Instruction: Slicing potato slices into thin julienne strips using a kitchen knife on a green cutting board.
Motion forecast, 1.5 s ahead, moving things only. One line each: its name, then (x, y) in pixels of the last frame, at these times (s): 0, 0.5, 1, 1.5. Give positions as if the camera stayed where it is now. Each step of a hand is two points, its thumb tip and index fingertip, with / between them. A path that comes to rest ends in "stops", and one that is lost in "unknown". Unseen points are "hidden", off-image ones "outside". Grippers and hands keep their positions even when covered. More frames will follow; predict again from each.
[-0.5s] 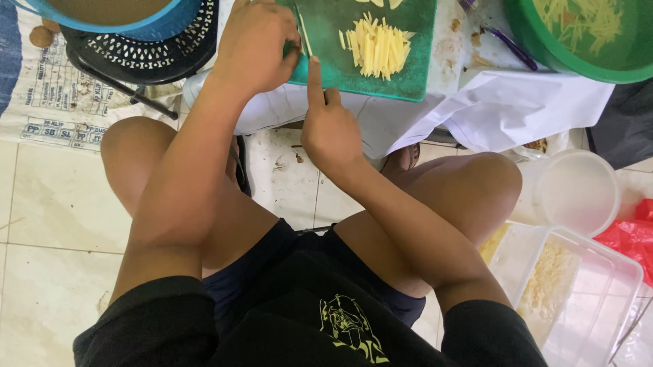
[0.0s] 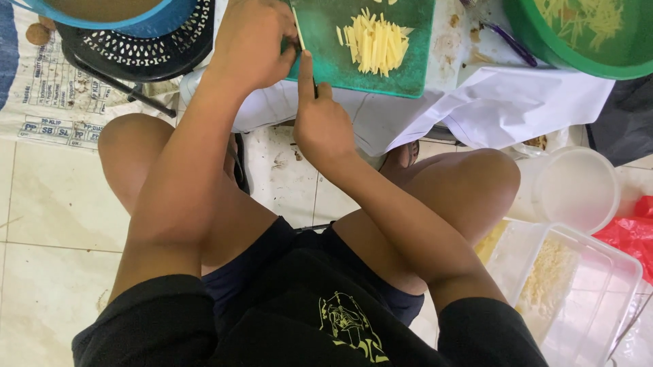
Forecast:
left hand: (288, 50)/(291, 45) (288, 49)/(286, 49) (285, 53)/(287, 50) (273, 40)/(276, 36)

